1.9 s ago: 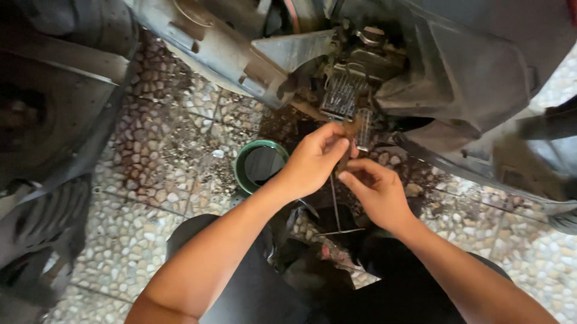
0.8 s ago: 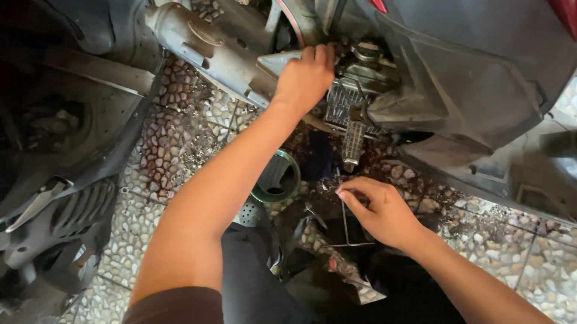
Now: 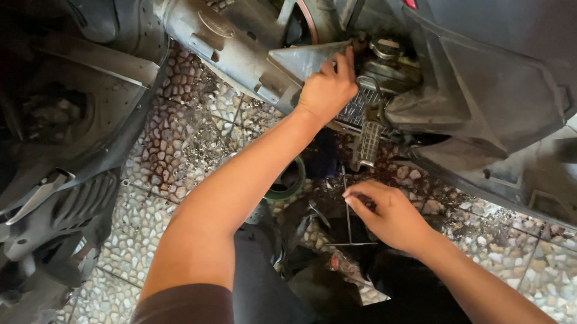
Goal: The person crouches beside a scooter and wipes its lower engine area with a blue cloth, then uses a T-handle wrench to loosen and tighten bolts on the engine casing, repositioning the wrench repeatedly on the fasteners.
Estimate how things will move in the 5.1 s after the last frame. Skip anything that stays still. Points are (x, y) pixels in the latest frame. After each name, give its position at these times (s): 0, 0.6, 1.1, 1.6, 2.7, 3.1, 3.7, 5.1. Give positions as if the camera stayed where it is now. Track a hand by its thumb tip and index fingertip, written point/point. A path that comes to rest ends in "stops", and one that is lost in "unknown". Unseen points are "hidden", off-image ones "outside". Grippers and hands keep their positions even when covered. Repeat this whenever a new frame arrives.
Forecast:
rusty open-end spanner: hidden hidden hidden hidden hidden hidden (325, 117) (296, 88)
left hand: (334, 72)/(350, 48) (337, 71)/(351, 45) (341, 71)/(344, 54) (353, 63)/(353, 63) (349, 61)/(351, 57) (348, 61)/(348, 60) (314, 130)/(316, 121) (299, 101)/(304, 96)
right hand: (348, 201)/(349, 194) (350, 202)/(350, 196) (383, 145)/(360, 154) (372, 131)/(360, 139) (370, 131)/(359, 140) (370, 132)/(359, 140) (362, 128)/(357, 130) (374, 125)/(362, 139)

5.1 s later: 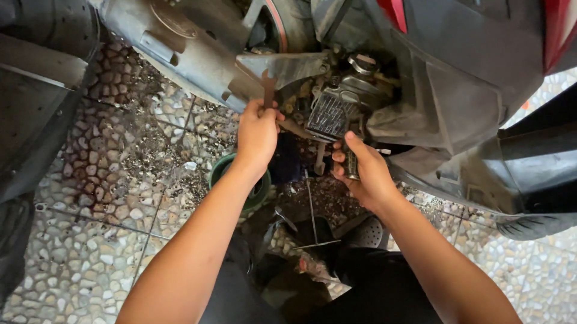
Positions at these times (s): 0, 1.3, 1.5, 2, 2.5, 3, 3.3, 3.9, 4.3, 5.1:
rusty open-end spanner: (268, 97) (318, 181) (328, 186) (323, 198) (326, 203) (326, 203) (323, 202) (325, 192) (335, 184) hidden
left hand: (273, 111)/(276, 105) (309, 179)/(308, 177) (299, 136)/(302, 136) (335, 39)/(337, 39) (319, 40)/(327, 44) (325, 22)/(329, 30) (325, 5)/(325, 32) (290, 135)/(282, 116) (298, 140)/(311, 126) (285, 120)/(282, 105)
right hand: (350, 133)/(338, 147) (330, 185)/(333, 184) (333, 194)/(336, 193) (332, 201)/(331, 192) (336, 204)/(333, 197) (336, 205)/(333, 194) (334, 204)/(331, 190) (335, 193)/(335, 190) (344, 185)/(345, 182) (329, 195)/(331, 191)

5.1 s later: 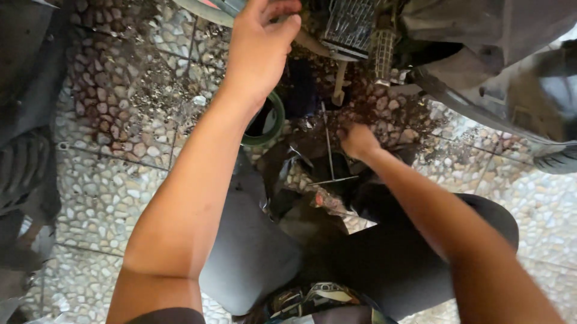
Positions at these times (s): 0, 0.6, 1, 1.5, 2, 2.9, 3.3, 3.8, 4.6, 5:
steel T-handle socket wrench: (328, 144) (328, 144) (325, 140) (317, 131) (367, 170) (403, 144) (426, 145) (427, 150) (430, 151) (420, 144)
left hand: (297, 18)/outside (296, 17)/outside (294, 14)/(298, 4) (299, 18)/(302, 14) (368, 156)/(397, 139) (380, 185)/(408, 169) (382, 182)/(413, 167) (378, 178)/(412, 168) (380, 178)/(406, 164) (375, 173)/(399, 163)
right hand: (339, 131)/(341, 128) (315, 159)/(317, 160) (327, 150)/(334, 147) (318, 142)/(322, 140) (364, 154)/(350, 144) (355, 148)/(346, 140) (342, 152)/(350, 128) (345, 143)/(355, 127) (341, 150)/(348, 130) (337, 158)/(338, 142)

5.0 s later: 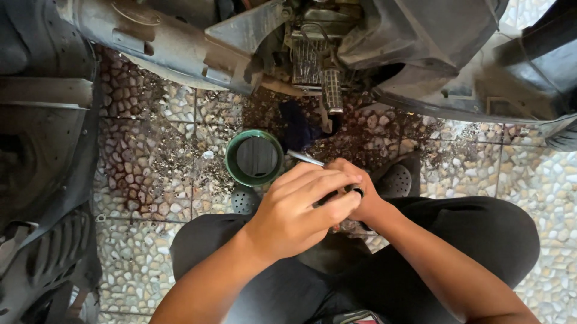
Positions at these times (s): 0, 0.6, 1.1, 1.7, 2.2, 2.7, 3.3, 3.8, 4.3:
steel T-handle socket wrench: (346, 184) (342, 180) (278, 141) (290, 124) (286, 67) (280, 61) (268, 58) (280, 64) (286, 63)
left hand: (343, 207)/(355, 196) (342, 185)/(347, 154) (244, 64)/(260, 68) (285, 71)/(297, 64) (287, 70)/(290, 43) (283, 68)/(285, 43) (267, 61)/(275, 43) (253, 69)/(284, 109) (279, 95)/(280, 111)
right hand: (328, 192)/(327, 177) (333, 189)/(334, 187) (337, 200)/(303, 180) (279, 218)/(285, 220) (280, 134)/(286, 144) (273, 134)/(272, 146) (288, 114)/(274, 134) (280, 135)/(281, 129) (287, 131)/(286, 128)

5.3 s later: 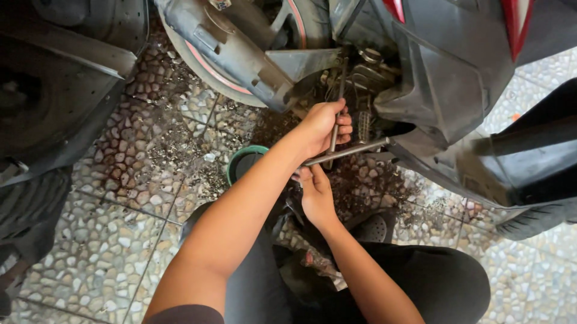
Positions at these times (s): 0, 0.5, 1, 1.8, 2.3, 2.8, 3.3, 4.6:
steel T-handle socket wrench: (339, 108) (342, 106) (349, 94) (346, 106) (341, 111) (340, 108) (343, 107) (335, 114)
left hand: (343, 98)/(343, 112) (341, 100)/(350, 113) (336, 133)/(332, 163) (348, 78)/(352, 84) (349, 80)/(352, 91) (348, 75)/(351, 86) (347, 74)/(352, 85) (344, 80)/(347, 92)
right hand: (304, 167)/(299, 157) (381, 160)/(372, 164) (394, 114)/(386, 117) (351, 160)/(344, 144) (319, 174)/(320, 146) (346, 151)/(309, 149) (336, 166)/(338, 151) (349, 184)/(335, 169)

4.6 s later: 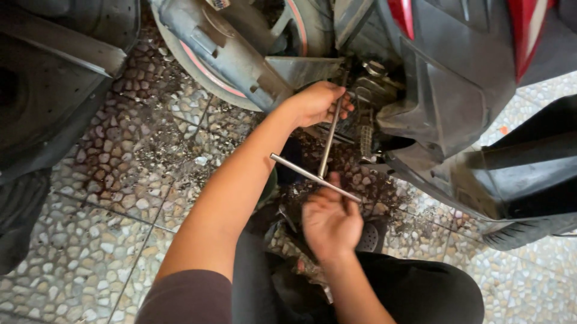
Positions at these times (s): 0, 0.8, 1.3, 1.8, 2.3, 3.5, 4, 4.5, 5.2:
steel T-handle socket wrench: (335, 121) (332, 118) (335, 121) (338, 123) (334, 121) (338, 125) (330, 136) (321, 142) (325, 127)
left hand: (343, 88)/(346, 100) (340, 97)/(342, 105) (342, 88)/(346, 101) (342, 92)/(348, 103) (342, 96)/(345, 105) (342, 94)/(347, 105) (341, 101)/(341, 114) (329, 101)/(328, 115) (332, 94)/(337, 96)
right hand: (349, 192)/(336, 177) (309, 182)/(313, 156) (294, 189)/(301, 167) (350, 172)/(342, 164) (312, 180)/(313, 151) (323, 192)/(336, 173) (302, 204)/(298, 215) (295, 229)/(295, 235) (301, 192)/(300, 206)

